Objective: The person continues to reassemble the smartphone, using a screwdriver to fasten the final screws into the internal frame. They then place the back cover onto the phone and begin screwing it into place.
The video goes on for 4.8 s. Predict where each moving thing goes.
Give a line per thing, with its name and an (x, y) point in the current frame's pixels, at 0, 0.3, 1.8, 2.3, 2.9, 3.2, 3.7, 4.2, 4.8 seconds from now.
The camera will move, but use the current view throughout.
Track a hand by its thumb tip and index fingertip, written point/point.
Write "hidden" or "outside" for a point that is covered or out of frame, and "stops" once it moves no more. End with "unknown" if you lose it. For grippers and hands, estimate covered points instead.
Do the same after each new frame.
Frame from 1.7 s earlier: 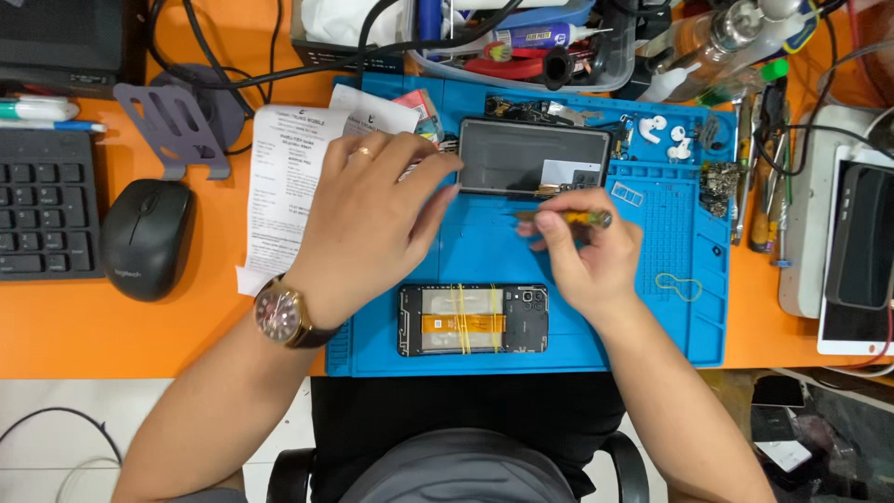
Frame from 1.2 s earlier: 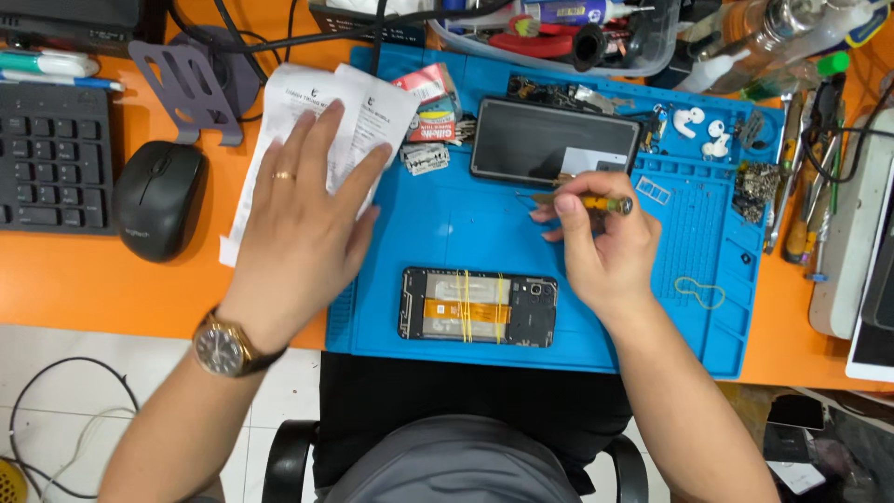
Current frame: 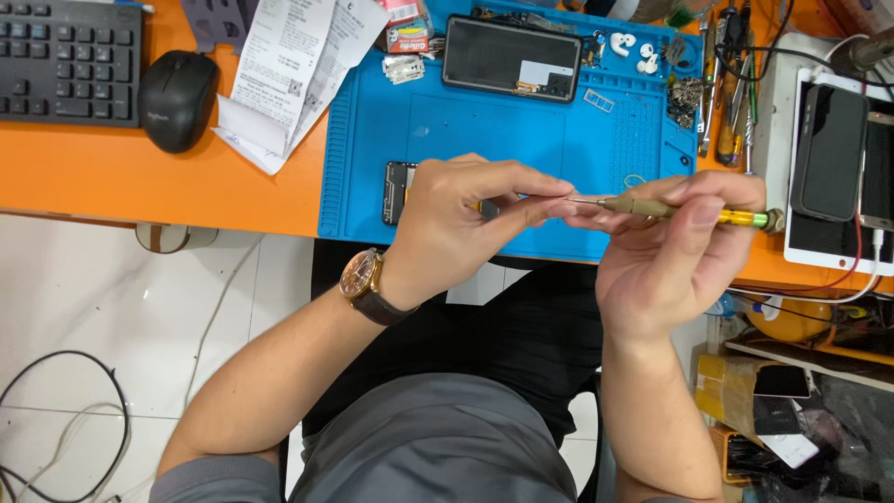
yellow precision screwdriver: (677, 212) (658, 199) (618, 209) (538, 226) (510, 216) (514, 219) (523, 224) (522, 227) (521, 231)
left hand: (562, 209)/(570, 192) (542, 198)/(555, 185) (517, 187)/(522, 171) (456, 229)/(448, 230) (458, 234)/(452, 233) (452, 241)/(458, 215) (456, 261)/(451, 263) (457, 262)/(464, 258) (453, 266)/(453, 260)
right hand: (707, 197)/(682, 192) (678, 186)/(655, 183) (612, 205)/(611, 199) (521, 220)/(526, 218) (528, 219)/(501, 217) (527, 221)/(539, 228) (516, 239)/(555, 238) (528, 234)/(520, 235) (499, 224)/(500, 223)

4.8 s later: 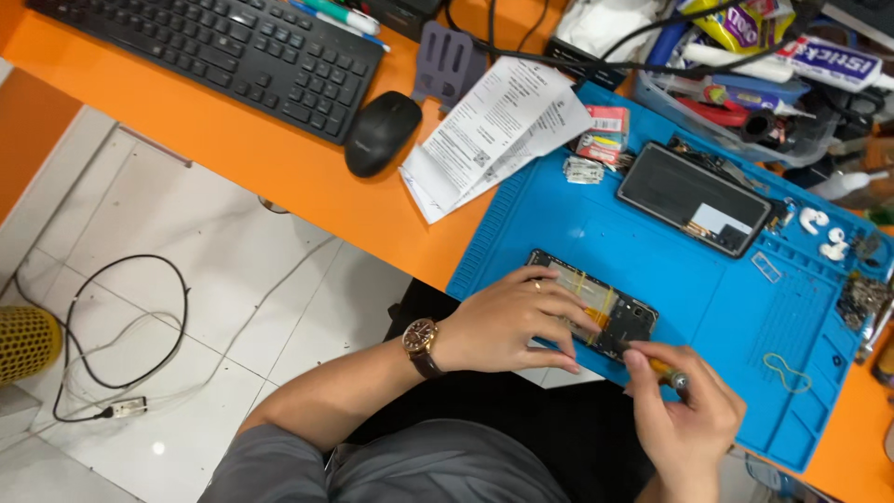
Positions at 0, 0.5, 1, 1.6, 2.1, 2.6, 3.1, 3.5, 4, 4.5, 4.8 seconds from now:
yellow precision screwdriver: (657, 367) (671, 387) (642, 376) (649, 387) (647, 386) (653, 381) (687, 391) (692, 395) (684, 388) (673, 387) (670, 387)
left hand: (575, 372)/(572, 361) (577, 351)/(581, 340) (577, 355)/(576, 345) (583, 343)/(583, 341) (585, 341)/(585, 338) (587, 357)/(600, 322) (589, 353)/(601, 317) (588, 352)/(601, 316) (600, 358)/(629, 349) (590, 358)/(620, 352) (588, 360)/(620, 352)
right hand: (635, 350)/(635, 348) (673, 385)/(674, 373) (632, 366)/(627, 365) (645, 386)/(639, 378) (644, 387)/(639, 378) (643, 383)/(652, 372) (677, 386)/(679, 379) (685, 390)/(685, 386) (664, 392)/(661, 368) (653, 413)/(690, 404) (647, 394)/(697, 414)

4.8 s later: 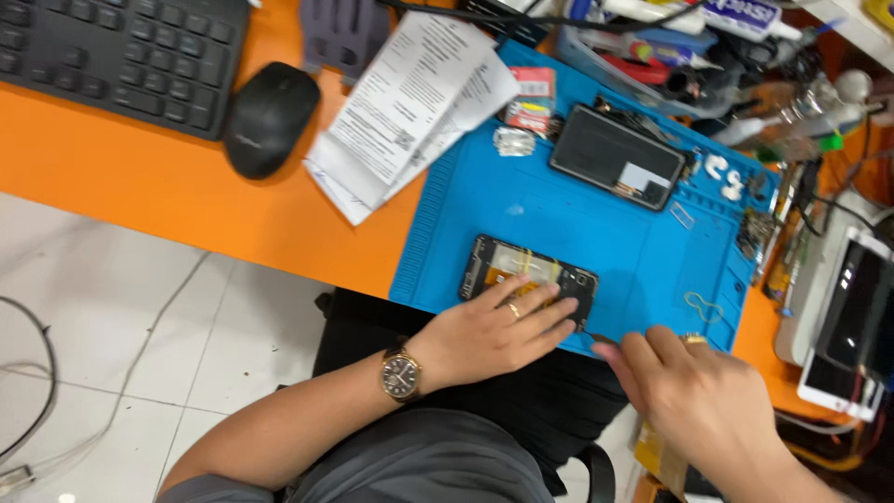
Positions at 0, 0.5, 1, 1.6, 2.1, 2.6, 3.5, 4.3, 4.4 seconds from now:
yellow precision screwdriver: (620, 348) (652, 356) (634, 214) (634, 310) (621, 319) (656, 320) (654, 312) (640, 303) (640, 301)
left hand: (543, 337)/(572, 324) (543, 334)/(575, 324) (549, 334)/(579, 319) (565, 336)/(566, 295) (559, 329)/(561, 326) (563, 340)/(570, 293) (564, 344)/(583, 301) (551, 343)/(571, 312) (551, 344)/(571, 312)
right hand: (600, 358)/(646, 369) (640, 362)/(646, 347) (624, 207)/(629, 206) (646, 305)/(626, 304) (625, 315)/(606, 312) (642, 313)/(640, 309) (634, 308)/(638, 300) (622, 303)/(656, 305) (616, 301)/(666, 315)

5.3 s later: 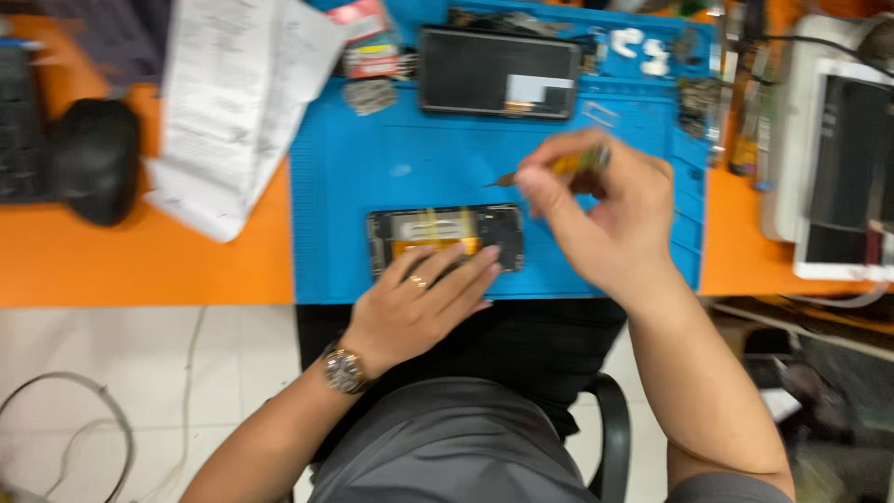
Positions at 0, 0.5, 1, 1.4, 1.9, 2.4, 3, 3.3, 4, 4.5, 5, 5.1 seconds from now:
yellow precision screwdriver: (553, 169) (487, 135) (548, 173) (541, 173) (553, 227) (546, 224) (546, 223) (531, 221) (530, 208) (531, 208) (543, 194) (545, 191)
right hand: (523, 174)/(526, 170) (479, 136)/(484, 130) (544, 156)/(547, 170) (532, 156)/(542, 163) (544, 223)/(555, 221) (539, 221)/(546, 218) (539, 220)/(546, 217) (510, 227)/(511, 215) (516, 222)/(543, 198) (508, 218)/(541, 206) (503, 220)/(530, 217) (543, 201)/(562, 196)

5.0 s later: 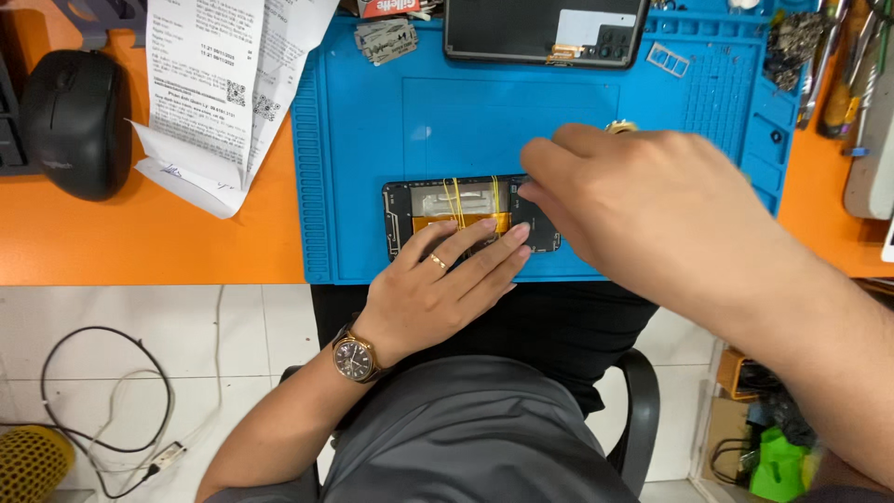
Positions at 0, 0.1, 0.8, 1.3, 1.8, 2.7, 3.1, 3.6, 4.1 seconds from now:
opened smartphone with yellow rubber bands: (472, 218) (471, 216) (475, 213) (540, 194) (509, 182) stops
yellow precision screwdriver: (587, 159) (591, 156) (650, 206) (678, 195) (750, 135) (712, 114) (552, 244) (537, 247) (711, 217)
left hand: (517, 276)/(528, 250) (518, 284)/(531, 250) (495, 265)/(463, 148) (524, 202)/(524, 186) (491, 282)/(509, 231) (455, 237)/(399, 158) (472, 271)/(443, 234) (449, 244)/(455, 239) (462, 194)/(451, 186)
right hand: (536, 189)/(569, 186) (587, 168)/(611, 161) (613, 203)/(646, 165) (705, 183)/(696, 171) (726, 125)/(726, 117) (710, 104)/(708, 96) (562, 239)/(548, 232) (534, 245)/(527, 238) (699, 209)/(695, 202)

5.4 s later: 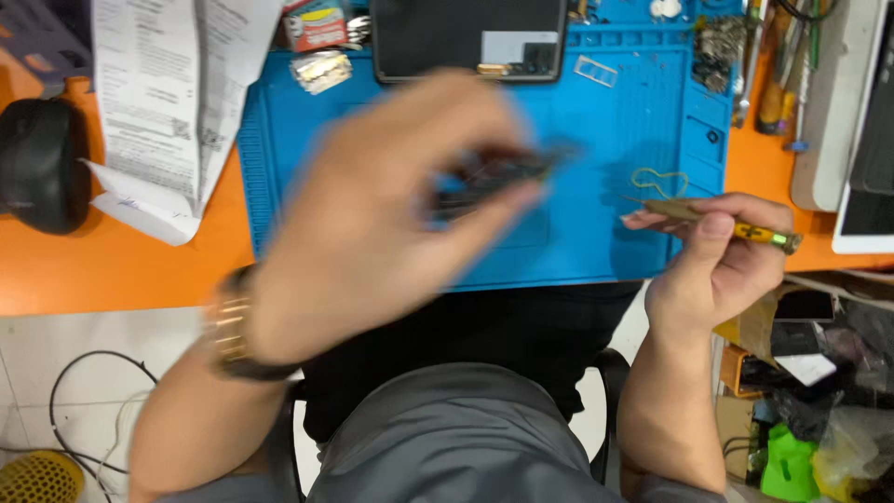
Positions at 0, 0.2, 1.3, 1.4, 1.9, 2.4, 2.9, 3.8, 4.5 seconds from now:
opened smartphone with yellow rubber bands: (482, 182) (422, 189) (434, 197) (434, 199) (428, 201) stops
yellow precision screwdriver: (715, 222) (693, 228) (517, 174) (516, 175) (511, 154) (500, 150) (515, 136) (543, 110) (589, 160)
left hand: (538, 185)/(521, 162) (375, 189)/(344, 196) (449, 259)/(450, 209) (450, 259)/(450, 210) (445, 258)/(446, 211) (330, 194)/(338, 161) (331, 157)/(331, 163) (462, 109)/(449, 97) (471, 109)/(439, 107)
right hand: (717, 214)/(706, 207) (693, 223)/(687, 219) (497, 168)/(506, 166) (497, 167)/(508, 166) (474, 159)/(504, 135) (487, 179)/(483, 144) (477, 182)/(461, 152) (522, 101)/(527, 104) (568, 141)/(578, 153)

